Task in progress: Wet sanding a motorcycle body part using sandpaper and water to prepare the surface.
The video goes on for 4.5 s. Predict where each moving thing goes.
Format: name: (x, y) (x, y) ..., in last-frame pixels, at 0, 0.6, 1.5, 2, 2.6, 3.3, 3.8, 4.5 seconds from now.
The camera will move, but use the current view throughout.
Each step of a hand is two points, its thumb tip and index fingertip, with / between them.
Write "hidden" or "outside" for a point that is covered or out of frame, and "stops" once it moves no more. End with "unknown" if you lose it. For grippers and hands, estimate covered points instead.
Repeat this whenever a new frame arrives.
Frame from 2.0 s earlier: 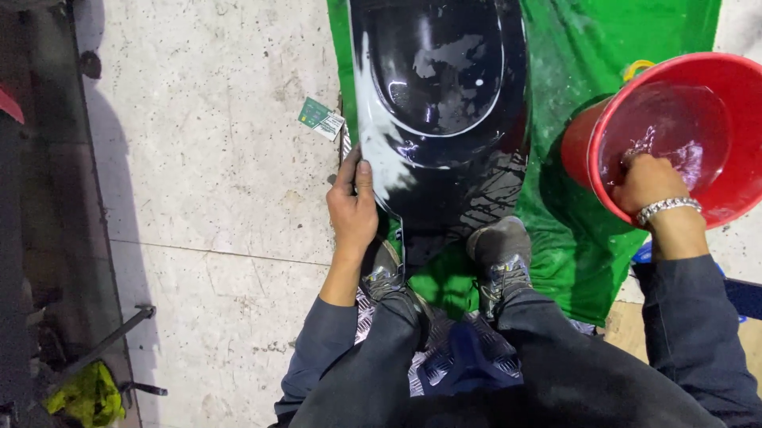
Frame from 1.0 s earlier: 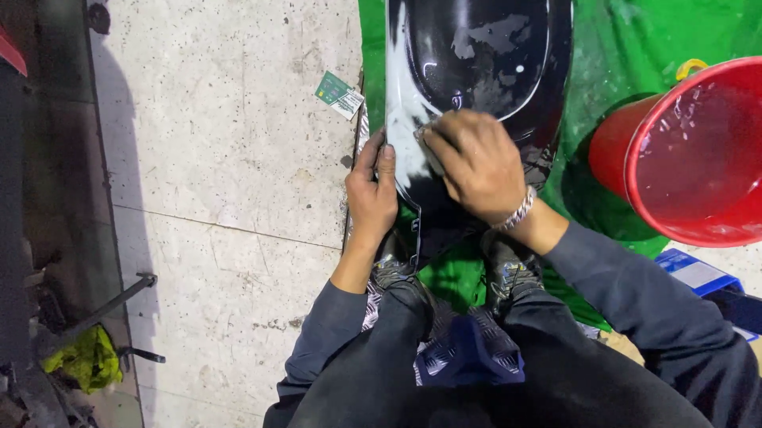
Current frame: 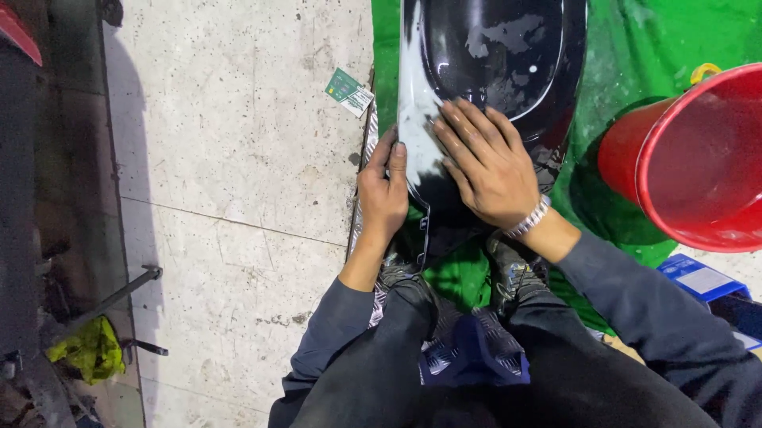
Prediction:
small grey sandpaper piece: (443, 128) (460, 139) (458, 139) (462, 132) (438, 123) (454, 135) (446, 126) (442, 121)
right hand: (437, 151)/(427, 118) (452, 167)/(442, 130) (460, 165)/(443, 128) (457, 162)/(434, 127) (439, 151)/(418, 114) (448, 161)/(430, 124) (442, 155)/(425, 115) (436, 141)/(431, 110)

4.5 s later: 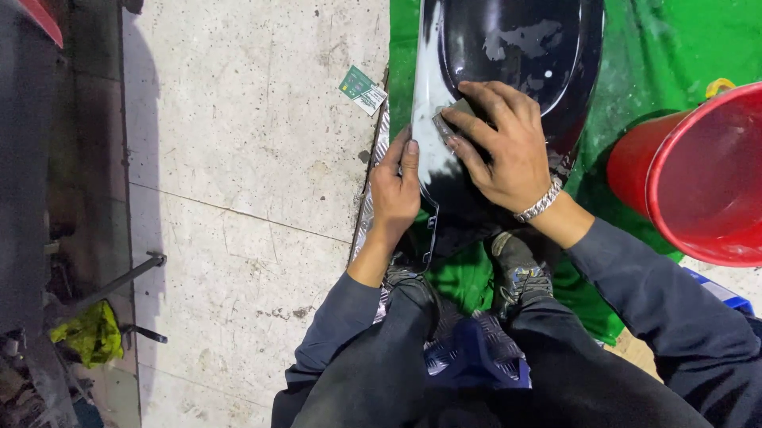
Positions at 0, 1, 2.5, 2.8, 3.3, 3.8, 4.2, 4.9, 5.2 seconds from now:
small grey sandpaper piece: (456, 121) (492, 113) (504, 105) (503, 118) (494, 117) (486, 106) (496, 114) (489, 95) (496, 88)
left hand: (412, 146)/(410, 129) (415, 126)/(410, 103) (438, 114)/(449, 100) (436, 114)/(443, 96) (433, 116)/(444, 102) (429, 113)/(441, 99) (426, 114)/(438, 97) (428, 110)/(439, 91) (430, 109)/(438, 90)
right hand: (448, 141)/(446, 110) (484, 96)/(487, 84) (465, 87)/(485, 87) (471, 102)/(491, 109) (462, 103)/(483, 108) (453, 93)/(469, 85) (465, 102)/(483, 112) (459, 83)/(472, 72) (469, 78)/(478, 70)

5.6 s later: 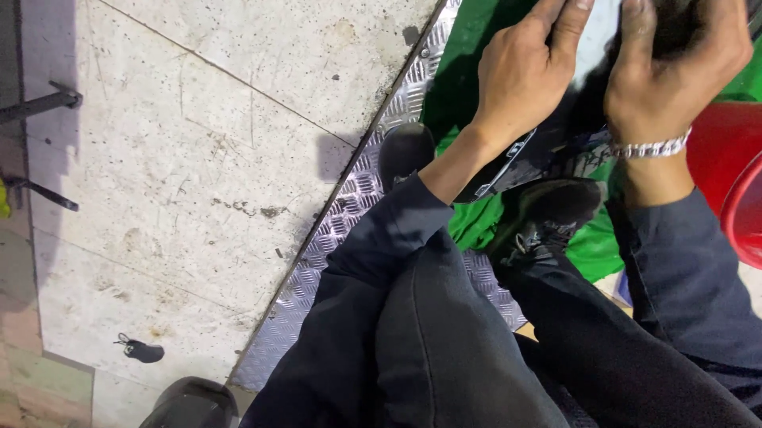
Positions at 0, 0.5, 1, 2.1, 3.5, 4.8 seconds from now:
small grey sandpaper piece: (674, 24) (683, 18) (689, 7) (666, 24) (648, 67) (623, 77)
left hand: (585, 10)/outside (585, 9)/outside (586, 13)/outside (580, 12)/outside (572, 18)/outside (534, 173)/(548, 113)
right hand: outside outside outside outside (621, 35)/(635, 53) (592, 51)/(613, 59)

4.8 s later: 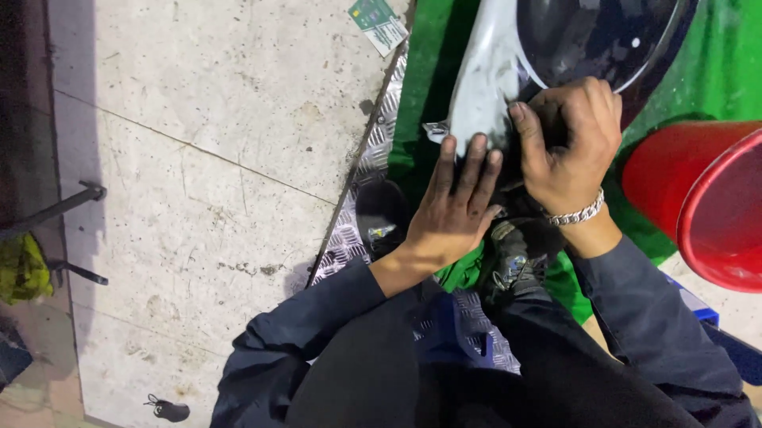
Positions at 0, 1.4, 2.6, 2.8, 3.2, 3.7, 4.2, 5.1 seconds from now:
small grey sandpaper piece: (548, 121) (531, 113) (534, 122) (522, 103) (527, 106) (524, 97) (528, 108) (532, 117)
right hand: (516, 101)/(535, 107) (503, 93)/(522, 98) (504, 97)/(526, 102) (495, 80)/(513, 86) (500, 84)/(518, 89) (500, 76)/(516, 87) (505, 86)/(522, 93) (508, 98)/(522, 105)

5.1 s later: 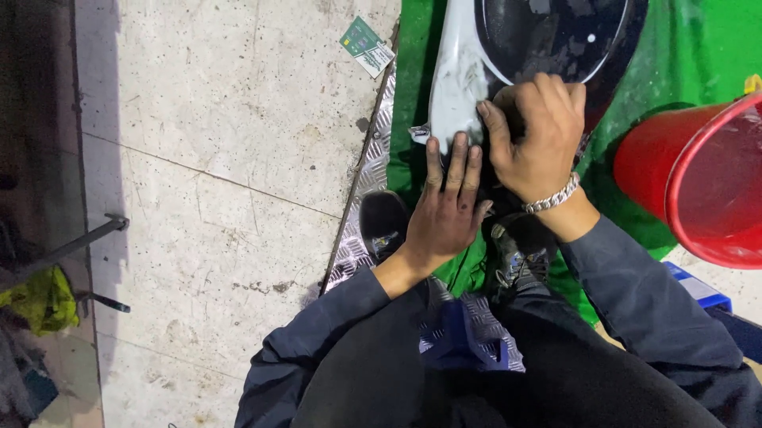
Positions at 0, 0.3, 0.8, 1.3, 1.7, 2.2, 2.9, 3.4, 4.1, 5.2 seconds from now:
small grey sandpaper piece: (510, 114) (503, 105) (500, 108) (506, 116) (513, 118) (508, 87) (699, 176) (631, 142) (512, 127) (517, 106)
right hand: (485, 100)/(498, 104) (478, 87)/(496, 93) (467, 92)/(492, 98) (476, 98)/(497, 104) (491, 99)/(508, 103) (490, 67)/(511, 70) (696, 199)/(709, 175) (620, 140)/(630, 121) (481, 104)/(504, 108) (488, 90)/(519, 100)

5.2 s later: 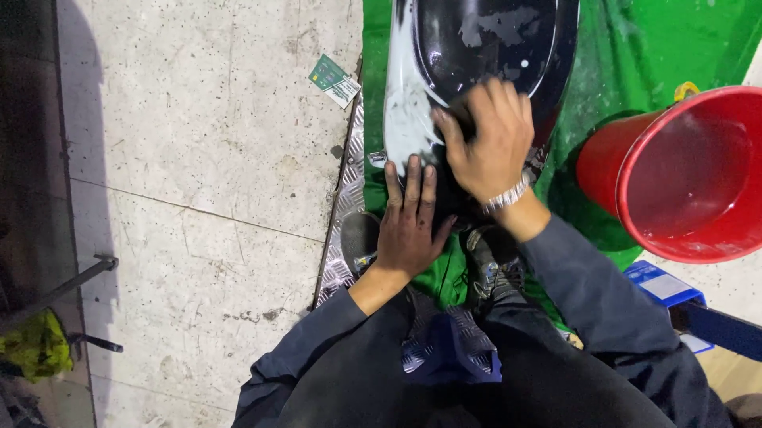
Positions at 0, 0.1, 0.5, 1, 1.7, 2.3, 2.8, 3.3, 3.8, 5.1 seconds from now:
small grey sandpaper piece: (460, 121) (449, 96) (454, 108) (443, 95) (485, 101) (461, 133) (457, 131) (434, 122) stops
left hand: (455, 215)/(430, 169) (454, 214)/(429, 168) (455, 215)/(429, 169) (452, 214)/(427, 168) (454, 215)/(430, 171) (455, 213)/(433, 169) (455, 214)/(432, 169) (455, 214)/(432, 168) (449, 194)/(414, 153) (449, 198)/(417, 152)
right hand: (433, 109)/(460, 115) (423, 85)/(456, 91) (431, 96)/(455, 98) (425, 81)/(448, 90) (452, 85)/(456, 76) (450, 117)/(451, 107) (462, 132)/(465, 106) (432, 107)/(438, 96) (429, 96)/(450, 99) (439, 102)/(458, 104)

